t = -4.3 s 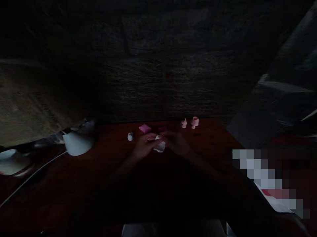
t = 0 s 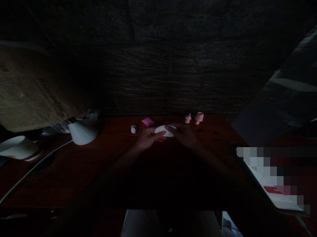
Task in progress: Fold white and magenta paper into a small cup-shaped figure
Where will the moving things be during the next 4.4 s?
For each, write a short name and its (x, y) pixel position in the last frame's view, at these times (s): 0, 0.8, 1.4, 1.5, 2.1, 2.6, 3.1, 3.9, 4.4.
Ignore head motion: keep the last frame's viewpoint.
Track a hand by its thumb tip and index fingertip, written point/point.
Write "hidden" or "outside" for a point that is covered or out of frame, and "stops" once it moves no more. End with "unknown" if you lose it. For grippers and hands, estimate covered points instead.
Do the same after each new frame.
left hand: (167, 133)/(165, 133) (167, 131)/(167, 130) (168, 130)/(167, 132) (167, 128)/(167, 131) (166, 127)/(165, 132) (163, 126)/(163, 128) (164, 132)/(164, 131) stops
right hand: (166, 127)/(163, 129) (166, 127)/(164, 126) (165, 127)/(165, 131) (165, 127)/(164, 132) (165, 125)/(167, 134) (163, 134)/(163, 131) (166, 134)/(165, 134) stops

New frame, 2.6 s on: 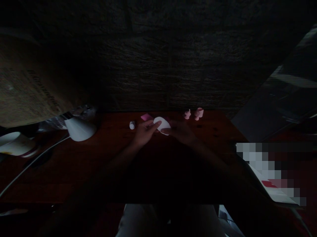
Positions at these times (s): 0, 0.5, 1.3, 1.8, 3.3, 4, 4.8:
left hand: (162, 122)/(161, 124) (162, 129)/(163, 127) (161, 129)/(163, 127) (160, 129)/(162, 128) (161, 130)/(160, 131) (161, 128)/(160, 124) (160, 127)/(160, 127)

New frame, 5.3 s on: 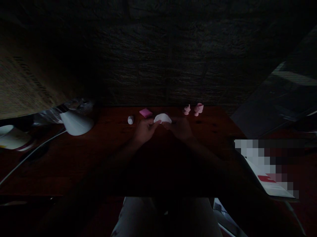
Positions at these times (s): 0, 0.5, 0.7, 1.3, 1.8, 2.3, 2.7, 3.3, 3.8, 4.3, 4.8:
left hand: (161, 121)/(157, 128) (161, 120)/(158, 127) (161, 120)/(159, 125) (163, 121)/(161, 113) (164, 124)/(166, 110) (163, 120)/(165, 114) (162, 118)/(164, 111) (161, 119)/(161, 113) (161, 117)/(160, 116) stops
right hand: (163, 123)/(164, 126) (163, 122)/(164, 126) (165, 122)/(165, 125) (164, 123)/(165, 123) (161, 124)/(163, 122) (159, 123)/(161, 122) (159, 123)/(161, 122) (161, 120)/(162, 116) (159, 123)/(160, 119) (159, 124)/(159, 122) (161, 121)/(160, 119)

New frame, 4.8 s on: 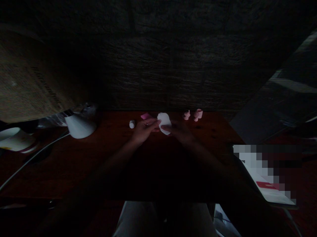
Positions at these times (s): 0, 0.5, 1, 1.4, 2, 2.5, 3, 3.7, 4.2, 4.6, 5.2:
white paper piece: (164, 123) (164, 125) (163, 127) (163, 127) (164, 127) stops
left hand: (161, 121)/(161, 121) (161, 128)/(159, 125) (161, 129)/(163, 128) (160, 130)/(162, 130) (160, 131)/(161, 131) (160, 127)/(162, 126) (161, 127)/(162, 128) (162, 130)/(161, 130) (164, 130)/(163, 131) (165, 126)/(166, 132) (166, 127)/(168, 134)
right hand: (161, 126)/(161, 124) (166, 130)/(164, 125) (165, 130)/(164, 129) (165, 131)/(164, 130) (168, 130)/(166, 129) (167, 129)/(163, 128) (164, 129)/(162, 128) (163, 128)/(160, 127) (163, 123)/(161, 121) (164, 121)/(162, 122) (164, 120)/(163, 126)

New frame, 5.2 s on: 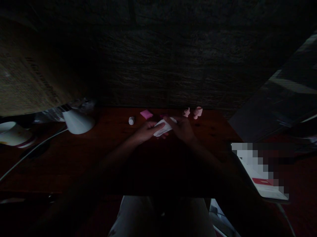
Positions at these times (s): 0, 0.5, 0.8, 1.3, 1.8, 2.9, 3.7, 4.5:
left hand: (166, 124)/(168, 130) (167, 127)/(167, 128) (167, 125)/(167, 125) (167, 127)/(166, 127) (163, 119)/(164, 123) (164, 124)/(164, 127) (168, 130)/(167, 129) (164, 124)/(164, 124)
right hand: (164, 117)/(163, 123) (166, 114)/(164, 125) (167, 113)/(165, 120) (168, 113)/(168, 117) (167, 113)/(167, 119) (165, 119)/(162, 119) (163, 120)/(160, 120) (163, 123)/(166, 128)

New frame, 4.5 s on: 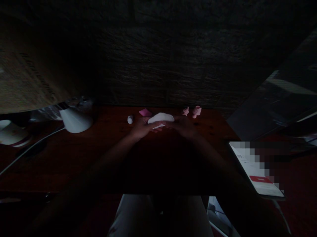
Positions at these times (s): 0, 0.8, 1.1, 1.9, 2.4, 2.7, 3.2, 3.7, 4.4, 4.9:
white paper piece: (161, 120) (162, 116) (163, 114) (162, 120) (164, 121) (164, 121) (163, 118) (164, 117) (166, 113) (163, 119)
left hand: (163, 123)/(162, 123) (159, 115)/(161, 123) (160, 115)/(161, 123) (159, 116)/(158, 123) (162, 120)/(162, 127) (162, 120)/(161, 127) (163, 123)/(162, 123) (162, 126)/(161, 124) (160, 119)/(158, 119) (161, 119)/(160, 118)
right hand: (162, 122)/(165, 127) (167, 113)/(167, 117) (169, 111)/(168, 115) (168, 113)/(166, 116) (170, 111)/(166, 114) (169, 111)/(167, 114) (165, 116)/(165, 117) (166, 115)/(166, 115) (165, 117)/(168, 118) (163, 120)/(164, 120)

